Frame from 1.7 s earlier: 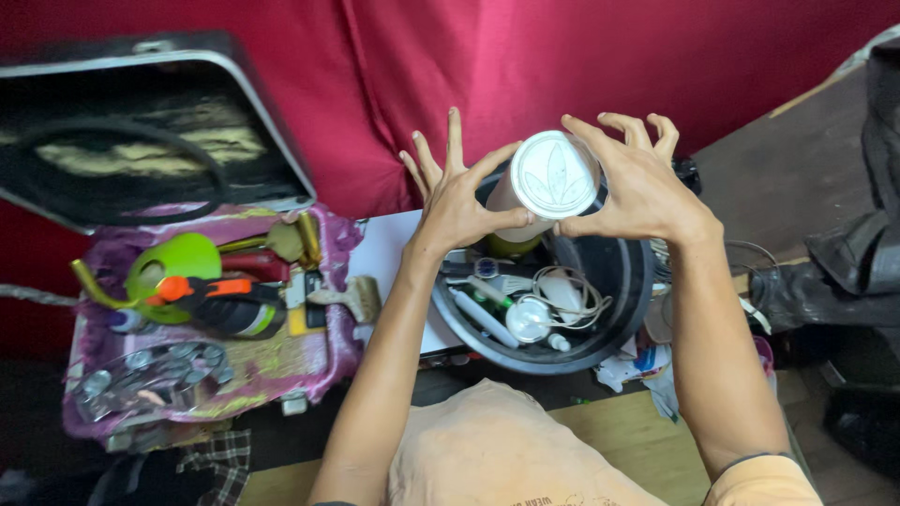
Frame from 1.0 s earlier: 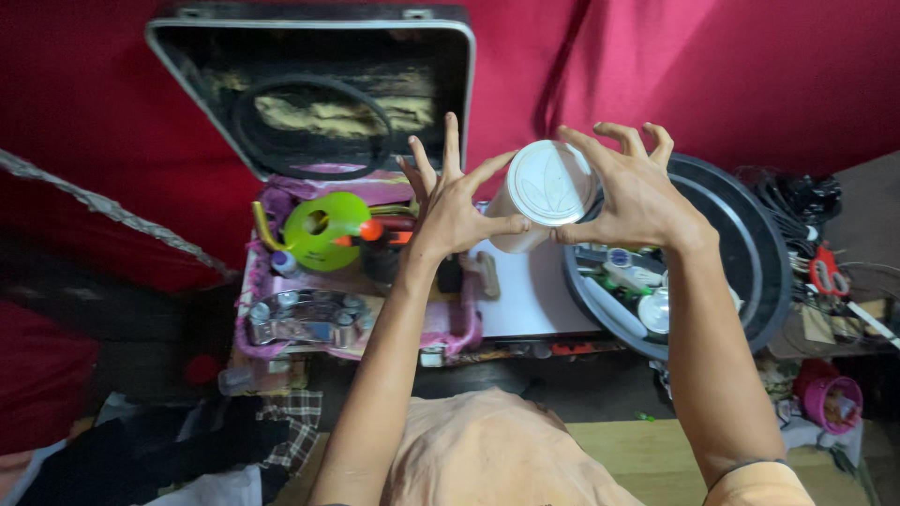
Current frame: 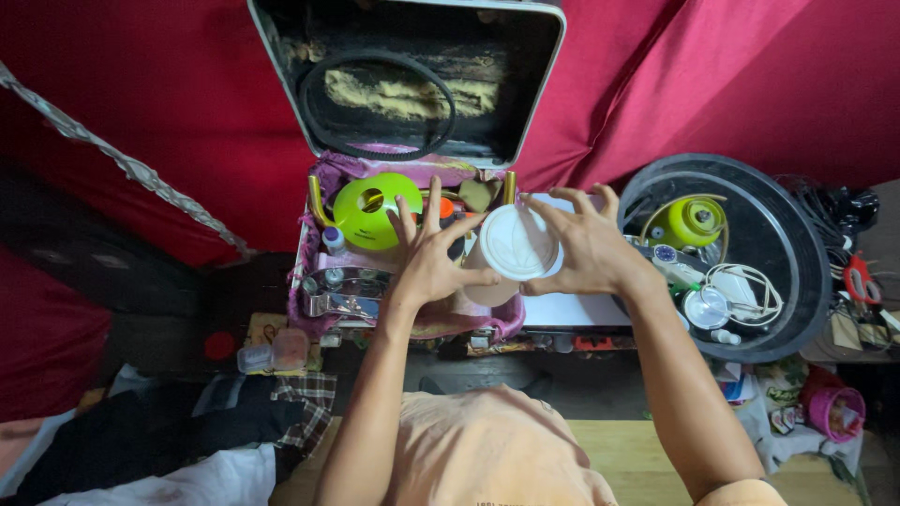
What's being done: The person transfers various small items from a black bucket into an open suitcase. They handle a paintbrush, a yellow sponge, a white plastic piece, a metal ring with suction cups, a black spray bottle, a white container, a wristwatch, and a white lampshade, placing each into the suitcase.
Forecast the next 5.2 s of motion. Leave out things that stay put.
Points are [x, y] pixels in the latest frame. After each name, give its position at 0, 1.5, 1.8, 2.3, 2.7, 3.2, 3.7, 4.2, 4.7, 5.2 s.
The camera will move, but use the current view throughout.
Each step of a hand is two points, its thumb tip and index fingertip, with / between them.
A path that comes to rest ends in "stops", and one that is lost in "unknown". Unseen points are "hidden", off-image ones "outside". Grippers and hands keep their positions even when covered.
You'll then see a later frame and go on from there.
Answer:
white lidded plastic container: [515, 249] [488, 287] stops
wristwatch with blue dial: [665, 254] [665, 254] [665, 254] [665, 254] [665, 254] [665, 254] [665, 254] [665, 254] [659, 252] [685, 233]
left hand: [498, 285]/[486, 219] [473, 317]/[463, 269] [474, 323]/[465, 267] [490, 303]/[472, 241] [534, 282]/[519, 220] [636, 274]/[622, 211] [681, 273]/[664, 211] [620, 248]/[619, 236] [607, 256]/[608, 240] [636, 233]/[638, 213]
right hand: [527, 298]/[531, 199] [501, 327]/[493, 252] [499, 335]/[493, 252] [498, 320]/[507, 234] [533, 301]/[550, 222] [633, 292]/[658, 214] [711, 280]/[745, 207] [711, 270]/[709, 255] [688, 273]/[692, 265] [702, 260]/[705, 244]

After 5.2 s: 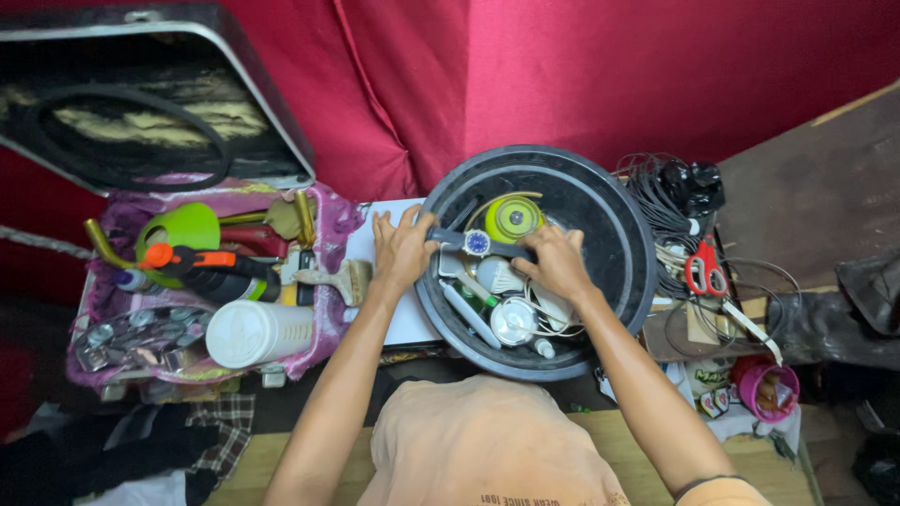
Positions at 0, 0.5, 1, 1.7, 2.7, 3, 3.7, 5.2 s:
wristwatch with blue dial: [477, 242] [422, 233] [326, 267] [143, 294] [142, 305] [171, 301] [161, 297] [112, 301]
left hand: [437, 244]/[435, 223] [384, 245]/[366, 230] [281, 278]/[261, 265] [93, 301]/[115, 278] [123, 300]/[124, 299] [154, 300]/[148, 299] [119, 294]/[121, 289] [360, 312]/[351, 286]
right hand: [514, 265]/[521, 246] [481, 260]/[486, 243] [396, 275]/[405, 261] [212, 311]/[217, 300] [192, 317]/[207, 308] [219, 302]/[227, 302] [224, 307]/[235, 288] [433, 371]/[448, 333]

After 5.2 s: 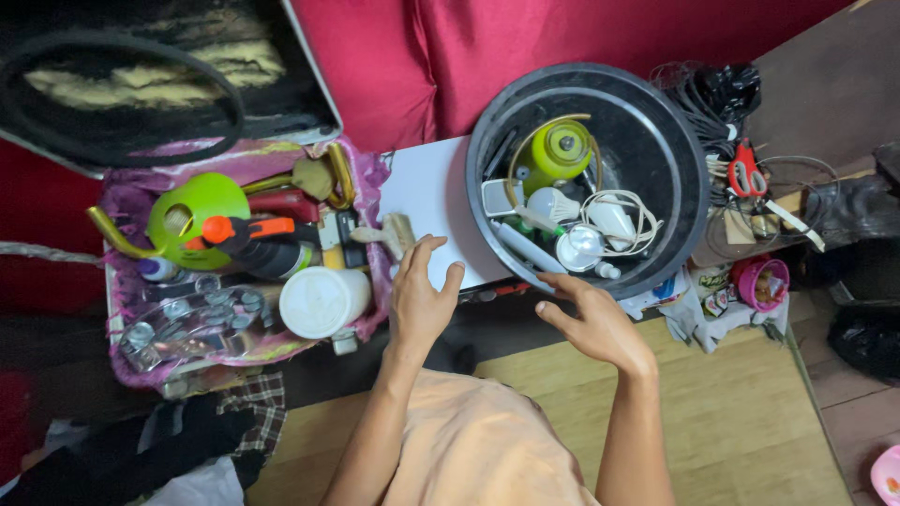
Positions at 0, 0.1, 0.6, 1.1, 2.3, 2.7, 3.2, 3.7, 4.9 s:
flat white plastic piece: [529, 250] [529, 250] [529, 250] [529, 250] [551, 266] [553, 267] [556, 268] [562, 263] [463, 265]
black headlamp with silver reflector: [579, 249] [579, 249] [579, 249] [579, 249] [579, 249] [581, 257] [584, 257] [611, 237] [575, 222]
left hand: [457, 263]/[441, 238] [466, 258]/[450, 234] [506, 249]/[498, 215] [494, 256]/[487, 220] [530, 259]/[521, 227] [521, 264]/[517, 254] [525, 262]/[520, 253] [521, 260]/[517, 250] [442, 313]/[451, 310]
right hand: [539, 309]/[541, 273] [552, 305]/[555, 272] [570, 270]/[582, 251] [547, 264]/[549, 267] [562, 276]/[558, 272] [582, 277]/[571, 241] [597, 286]/[589, 229] [624, 267]/[625, 210] [573, 261]/[616, 209]

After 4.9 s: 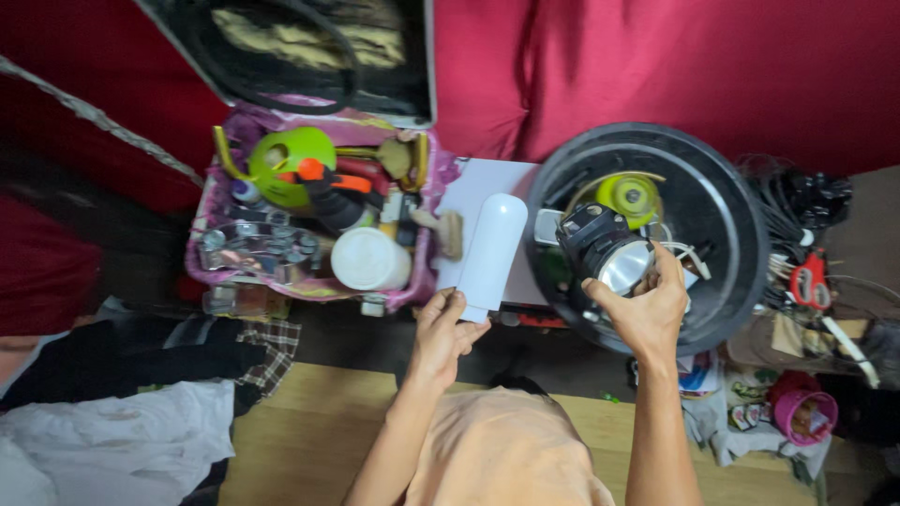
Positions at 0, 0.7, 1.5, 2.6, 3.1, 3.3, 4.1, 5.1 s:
flat white plastic piece: [491, 256] [295, 206] [259, 177] [256, 178] [220, 157] [252, 170] [278, 158] [262, 155]
black headlamp with silver reflector: [607, 252] [506, 242] [408, 133] [398, 144] [399, 139] [393, 139] [386, 133] [386, 133]
left hand: [459, 294]/[468, 296] [278, 262]/[288, 262] [246, 220]/[263, 220] [235, 213]/[250, 214] [201, 189]/[214, 192] [235, 190]/[246, 193] [271, 187]/[267, 186] [302, 166]/[271, 123]
right hand: [593, 285]/[652, 251] [480, 275]/[538, 235] [398, 151]/[428, 112] [384, 154]/[413, 141] [384, 136]/[418, 116] [399, 135]/[439, 117] [370, 155]/[397, 133] [461, 196]/[481, 180]

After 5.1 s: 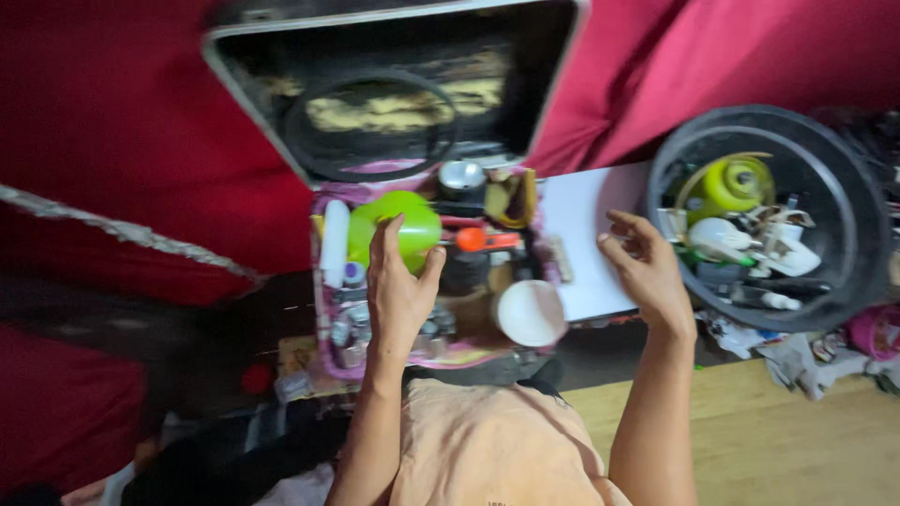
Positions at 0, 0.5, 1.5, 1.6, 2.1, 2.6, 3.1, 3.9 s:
white LED light bulb: [719, 238] [719, 238] [719, 238] [719, 238] [706, 243] [708, 241] [728, 244] [816, 259]
left hand: [439, 250]/[397, 214] [683, 270]/[647, 222] [707, 282]/[692, 248] [701, 281]/[686, 248] [725, 283]/[706, 243] [735, 282]/[708, 252] [732, 282]/[696, 246] [818, 301]/[789, 233]
right hand: [600, 240]/[607, 216] [752, 266]/[750, 242] [813, 295]/[831, 274] [800, 292]/[818, 269] [736, 267]/[734, 243] [736, 253]/[733, 241] [758, 251]/[752, 245] [850, 254]/[828, 243]

